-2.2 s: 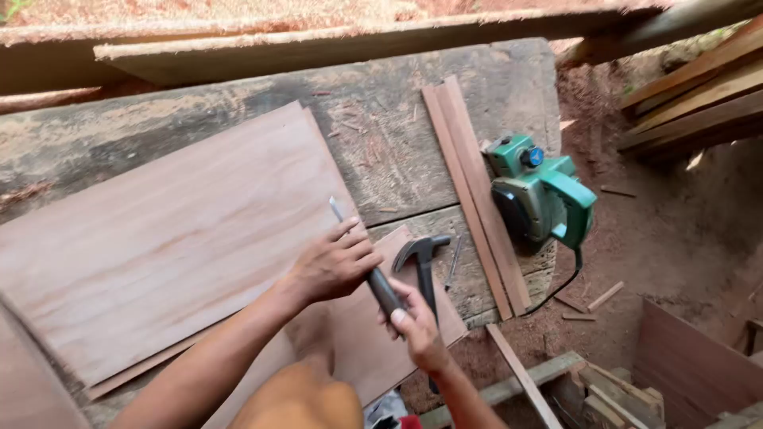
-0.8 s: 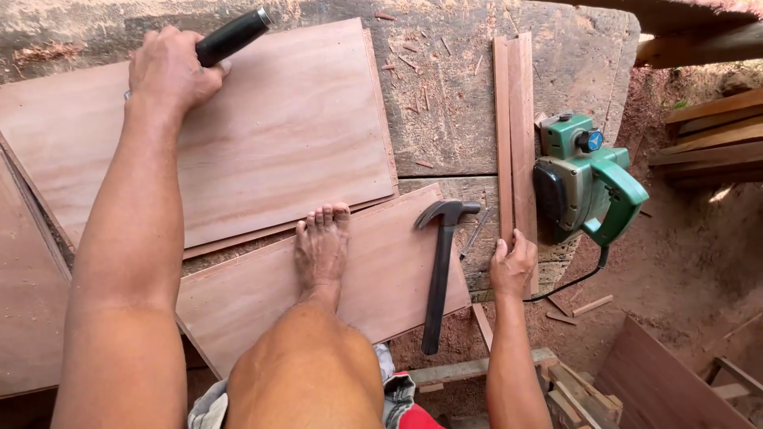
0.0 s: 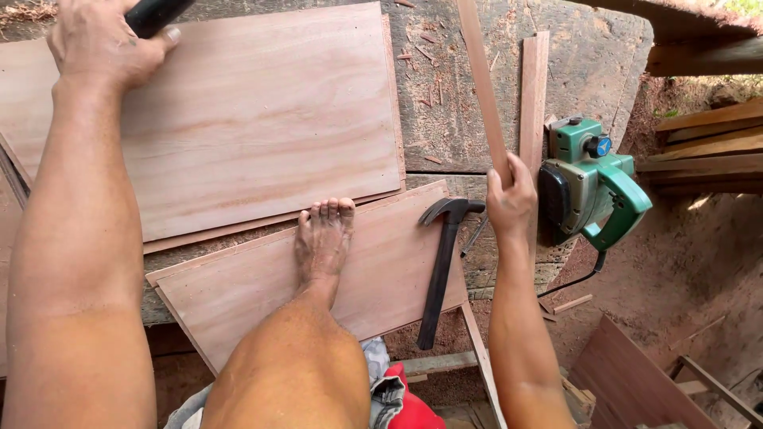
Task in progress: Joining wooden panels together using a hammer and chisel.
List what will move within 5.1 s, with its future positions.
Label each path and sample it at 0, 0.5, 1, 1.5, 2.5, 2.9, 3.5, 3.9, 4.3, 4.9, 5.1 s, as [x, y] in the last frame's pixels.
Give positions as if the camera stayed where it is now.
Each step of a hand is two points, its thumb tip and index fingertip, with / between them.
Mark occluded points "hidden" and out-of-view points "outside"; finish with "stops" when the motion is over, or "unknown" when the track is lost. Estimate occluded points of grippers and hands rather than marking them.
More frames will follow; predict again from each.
black-handled chisel: [141, 21] [144, 29] [142, 34] [126, 29] [199, 1] [204, 6] [197, 3] [196, 6] [254, 8] [252, 15] [252, 3]
thin wooden strip: [484, 86] [441, 35] outside [240, 5] [245, 9] [246, 11] [239, 9] [236, 9] [246, 5] stops
left hand: [167, 36]/[146, 7] [176, 41]/[148, 33] [172, 30]/[155, 28] [153, 17]/[144, 18] [222, 23]/[214, 17] [222, 14]/outside [230, 27]/[208, 7] [228, 37]/[222, 12] [271, 27]/[267, 3] [281, 32]/[263, 17] [283, 31]/[259, 15]
right hand: [495, 170]/[512, 152] [472, 95]/[480, 73] [412, 3]/outside outside [328, 1]/outside outside [416, 3]/outside [410, 8]/outside [334, 21]/outside [329, 15]/outside [378, 81]/[404, 53]

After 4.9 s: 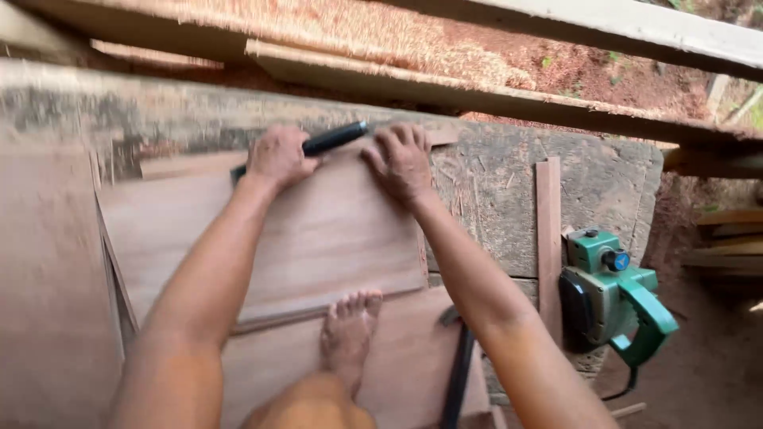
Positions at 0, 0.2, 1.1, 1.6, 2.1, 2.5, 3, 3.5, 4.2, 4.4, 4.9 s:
black-handled chisel: [305, 148] [306, 141] [451, 118] [445, 110] [455, 136] [461, 125] [453, 118] [443, 105] [448, 121] stops
left hand: [327, 159]/[313, 148] [329, 160]/[311, 148] [486, 138]/[476, 124] [481, 125]/[455, 108] [483, 151]/[462, 151] [487, 139]/[464, 141] [479, 134]/[460, 136] [468, 122]/[451, 125] [473, 140]/[456, 139] stops
right hand: [366, 146]/[381, 125] [407, 197]/[429, 176] [420, 372]/[440, 352] [421, 367]/[442, 352] [419, 365]/[442, 351] [418, 365]/[441, 351] [419, 365]/[441, 351] [441, 364]/[470, 350] [454, 375]/[478, 356] stops

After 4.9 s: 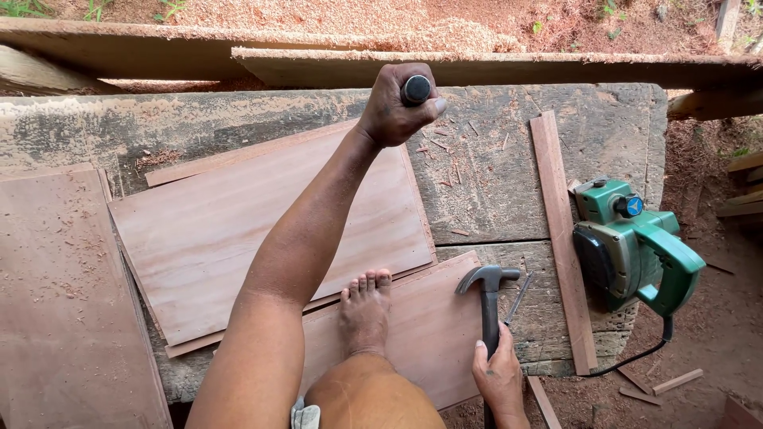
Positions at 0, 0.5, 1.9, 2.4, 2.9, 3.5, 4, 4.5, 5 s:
black-handled chisel: [415, 92] [413, 88] [402, 103] [401, 99] [400, 100] [403, 94] [396, 105] [405, 90] [381, 47]
black claw hammer: [490, 324] [490, 325] [452, 160] [448, 155] [449, 156] [462, 158] [446, 171] [459, 209] [449, 350]
left hand: [440, 103]/[426, 108] [440, 101]/[426, 106] [449, 106]/[435, 103] [445, 100]/[422, 95] [448, 103]/[428, 96] [451, 92]/[448, 74] [433, 96]/[417, 96] [426, 100]/[420, 97] [420, 33]/[412, 44]
right hand: [482, 344]/[502, 321] [481, 343]/[504, 322] [448, 198]/[467, 145] [449, 196]/[458, 142] [446, 198]/[467, 138] [452, 195]/[482, 148] [443, 207]/[464, 155] [451, 237]/[474, 184] [441, 378]/[456, 341]

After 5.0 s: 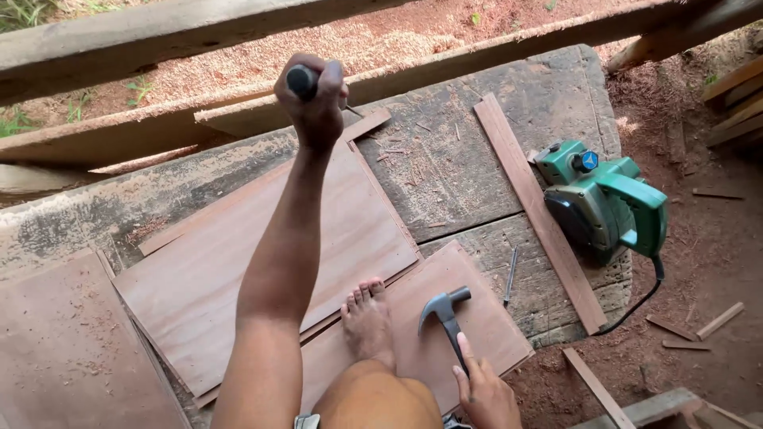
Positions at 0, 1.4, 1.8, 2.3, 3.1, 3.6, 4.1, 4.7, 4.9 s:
black-handled chisel: [304, 85] [350, 106] [358, 119] [362, 125] hidden hidden [333, 118] [349, 118] [352, 113]
black claw hammer: [459, 346] [459, 343] [458, 342] [485, 286] [425, 177] [410, 183] [461, 334] [457, 366] [460, 364]
left hand: [335, 64]/[331, 75] [377, 103]/[369, 116] [384, 118]/[374, 126] [386, 124]/[378, 130] [382, 124]/[384, 111] [386, 126]/[380, 119] [354, 91]/[349, 106] [380, 113]/[372, 123] [381, 109]/[373, 118]
right hand: [457, 375]/[463, 336] [457, 371]/[466, 334] [457, 370]/[466, 330] [475, 309]/[489, 268] [423, 217]/[428, 160] [407, 214]/[413, 164] [461, 360]/[468, 323] [459, 398]/[463, 359] [461, 396]/[465, 355]

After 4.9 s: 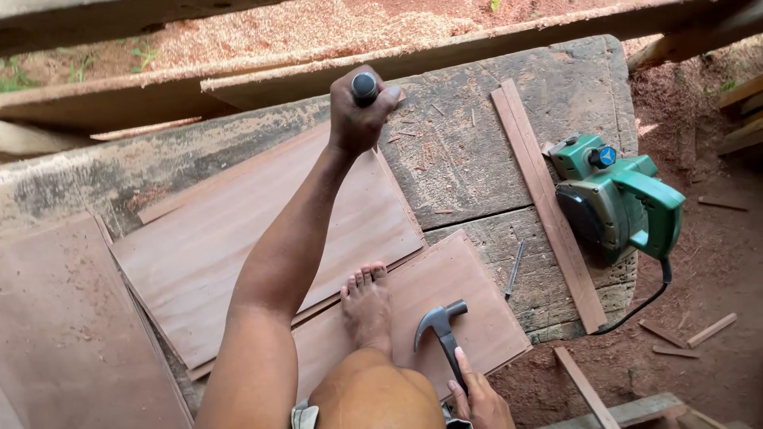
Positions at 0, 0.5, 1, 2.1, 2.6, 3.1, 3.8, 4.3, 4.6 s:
black-handled chisel: [364, 91] [364, 86] [366, 85] [378, 117] [383, 125] [383, 127] [382, 130] [379, 135] [373, 136]
black claw hammer: [453, 355] [453, 358] [454, 359] [451, 356] [450, 358] [451, 359] [537, 215] [435, 183] [411, 186]
left hand: [394, 89]/[385, 98] [397, 82]/[388, 97] [397, 82]/[389, 96] [404, 118]/[392, 124] [408, 124]/[393, 131] [407, 126]/[394, 131] [406, 131]/[394, 135] [409, 129]/[406, 107] [405, 131]/[389, 131]
right hand: [452, 387]/[459, 347] [454, 387]/[462, 349] [453, 387]/[461, 347] [450, 384]/[458, 345] [450, 386]/[459, 347] [450, 386]/[460, 347] [510, 253]/[559, 197] [433, 224]/[450, 168] [421, 226]/[421, 177]

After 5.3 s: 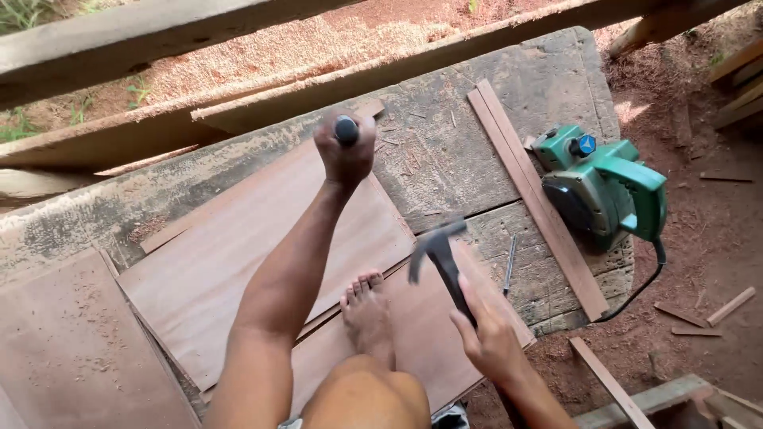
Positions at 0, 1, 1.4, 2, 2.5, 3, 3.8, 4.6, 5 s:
black-handled chisel: [346, 132] [354, 130] [367, 148] [356, 132] [359, 111] [357, 111] [360, 117] [375, 152] [379, 159]
black claw hammer: [458, 293] [466, 363] [475, 299] [454, 299] [467, 360] [470, 361] [469, 361] [471, 357] [471, 350]
left hand: [369, 122]/[349, 123] [381, 127]/[369, 136] [390, 144]/[379, 149] [375, 116]/[361, 124] [388, 108]/[376, 122] [385, 105]/[377, 119] [384, 114]/[376, 128] [400, 149]/[388, 156] [403, 155]/[390, 161]
right hand: [453, 311]/[462, 269] [465, 393]/[470, 353] [466, 326]/[481, 283] [453, 323]/[460, 285] [467, 389]/[473, 353] [470, 388]/[476, 350] [468, 388]/[474, 351] [472, 384]/[477, 344] [472, 376]/[479, 337]

